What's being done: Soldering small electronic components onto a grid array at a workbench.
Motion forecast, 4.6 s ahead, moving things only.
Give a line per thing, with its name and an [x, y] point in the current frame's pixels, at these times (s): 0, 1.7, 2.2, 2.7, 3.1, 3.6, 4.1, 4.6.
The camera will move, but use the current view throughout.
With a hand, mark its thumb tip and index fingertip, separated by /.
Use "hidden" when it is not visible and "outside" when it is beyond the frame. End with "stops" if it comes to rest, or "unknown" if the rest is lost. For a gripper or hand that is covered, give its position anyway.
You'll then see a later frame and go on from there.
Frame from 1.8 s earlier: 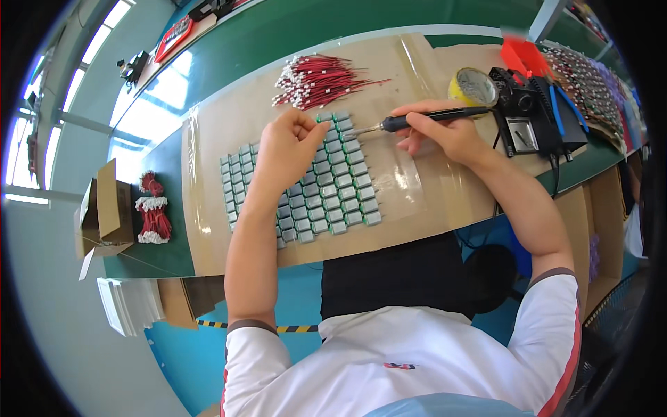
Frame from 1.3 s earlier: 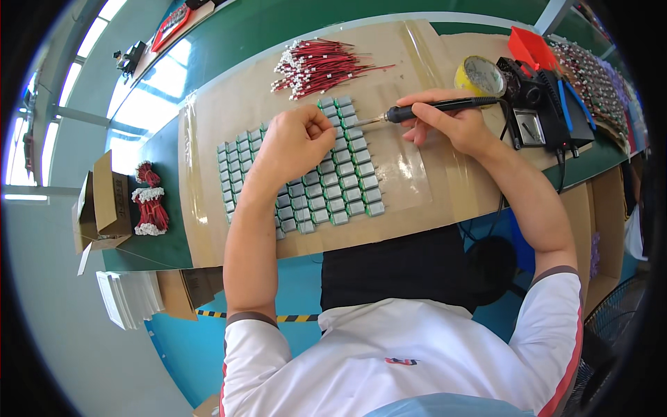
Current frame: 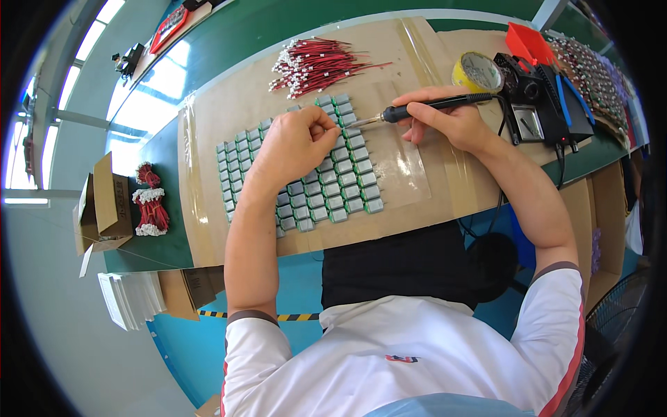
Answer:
thin solder wire: [341, 127] [340, 134] [341, 134] [342, 135] [344, 135] [344, 133] [336, 114] [338, 138]
left hand: [332, 133]/[326, 133] [330, 139]/[325, 139] [331, 140]/[326, 139] [334, 141]/[328, 140] [335, 140]/[329, 140] [336, 137]/[330, 135] [330, 119]/[322, 124] [329, 146]/[326, 145]

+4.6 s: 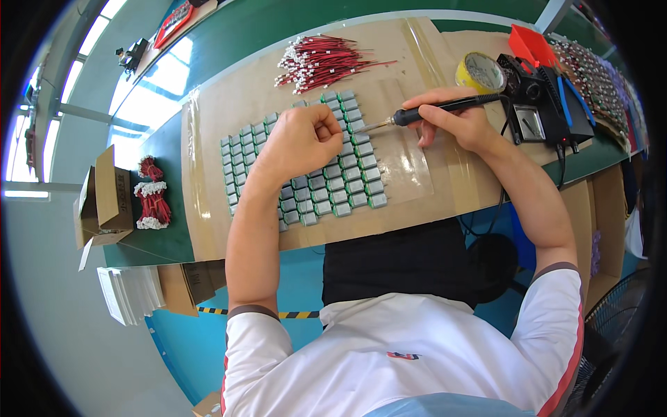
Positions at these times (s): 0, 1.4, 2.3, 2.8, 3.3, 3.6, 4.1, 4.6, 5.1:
thin solder wire: [343, 133] [347, 134] [338, 100] [340, 141] [342, 141] [342, 141] [343, 142] [346, 141] [341, 137]
left hand: [334, 141]/[331, 141] [339, 140]/[334, 140] [335, 103]/[327, 108] [335, 145]/[331, 147] [336, 146]/[331, 147] [336, 146]/[332, 147] [336, 146]/[333, 147] [340, 145]/[335, 146] [335, 142]/[330, 142]

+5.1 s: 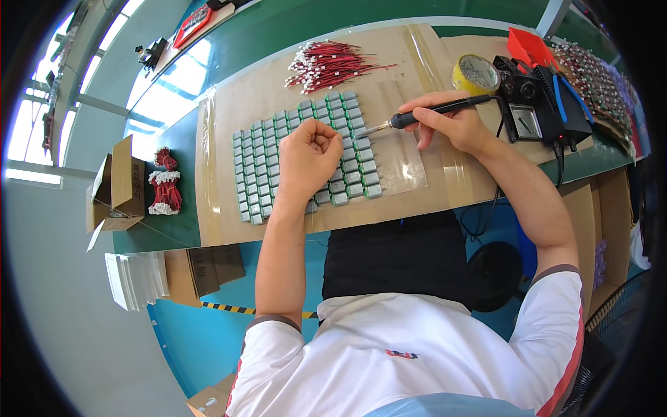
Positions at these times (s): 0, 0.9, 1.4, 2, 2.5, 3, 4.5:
thin solder wire: [343, 133] [347, 140] [348, 141] [350, 140] [339, 137] [350, 146] [353, 148]
left hand: [337, 138]/[333, 138] [341, 145]/[338, 145] [343, 145]/[339, 145] [344, 144]/[341, 145] [334, 140]/[330, 141] [343, 152]/[340, 152] [345, 151]/[342, 150]

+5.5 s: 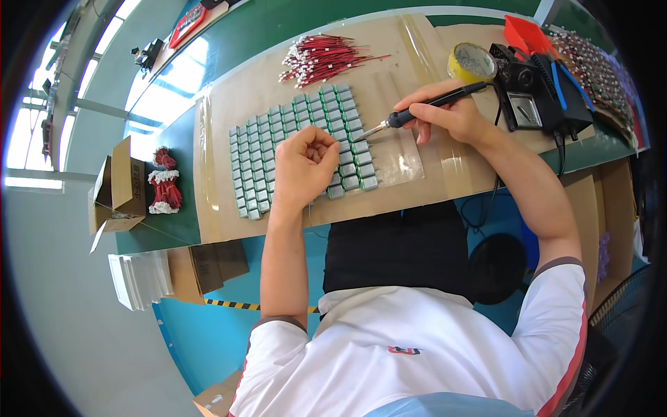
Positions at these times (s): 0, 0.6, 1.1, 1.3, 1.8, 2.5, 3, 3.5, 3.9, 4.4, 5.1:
black soldering iron: [417, 109] [416, 113] [416, 112] [416, 112] [417, 111] [419, 115] [419, 114] [419, 115] [418, 114] [424, 103] [428, 126]
thin solder wire: [341, 142] [342, 144] [344, 144] [344, 144] [346, 143] [351, 151] [352, 151] [353, 151] [353, 151] [345, 133] [346, 154]
left hand: [335, 145]/[330, 146] [337, 148]/[333, 149] [339, 148]/[335, 149] [340, 148]/[336, 149] [339, 147]/[336, 148] [344, 155]/[339, 157] [344, 155]/[340, 156] [346, 155]/[340, 156] [346, 155]/[341, 154] [342, 137]/[331, 145] [341, 159]/[336, 161]
right hand: [414, 110]/[398, 108] [414, 113]/[398, 111] [415, 112]/[398, 111] [414, 112]/[398, 111] [415, 110]/[398, 109] [417, 115]/[400, 115] [416, 116]/[400, 115] [416, 116]/[400, 115] [416, 115]/[400, 114] [420, 102]/[403, 100] [425, 124]/[409, 124]

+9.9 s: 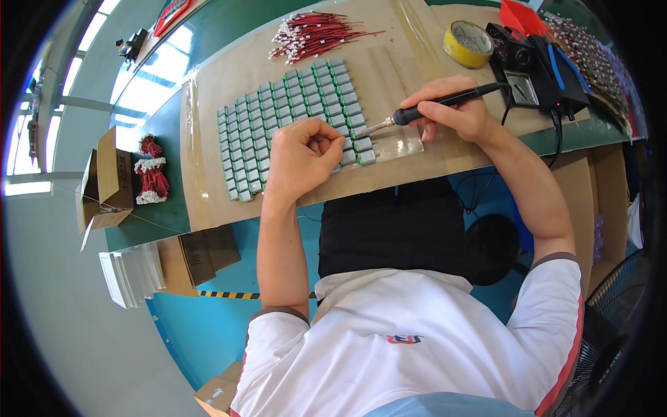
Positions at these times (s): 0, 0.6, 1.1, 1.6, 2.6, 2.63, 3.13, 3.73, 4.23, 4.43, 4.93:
thin solder wire: [345, 138] [347, 136] [348, 137] [333, 113] [341, 141] [342, 142] [344, 142] [346, 141] [347, 142] [344, 137] [346, 148]
left hand: [337, 141]/[334, 141] [339, 140]/[336, 140] [340, 141]/[338, 139] [333, 120]/[328, 122] unknown

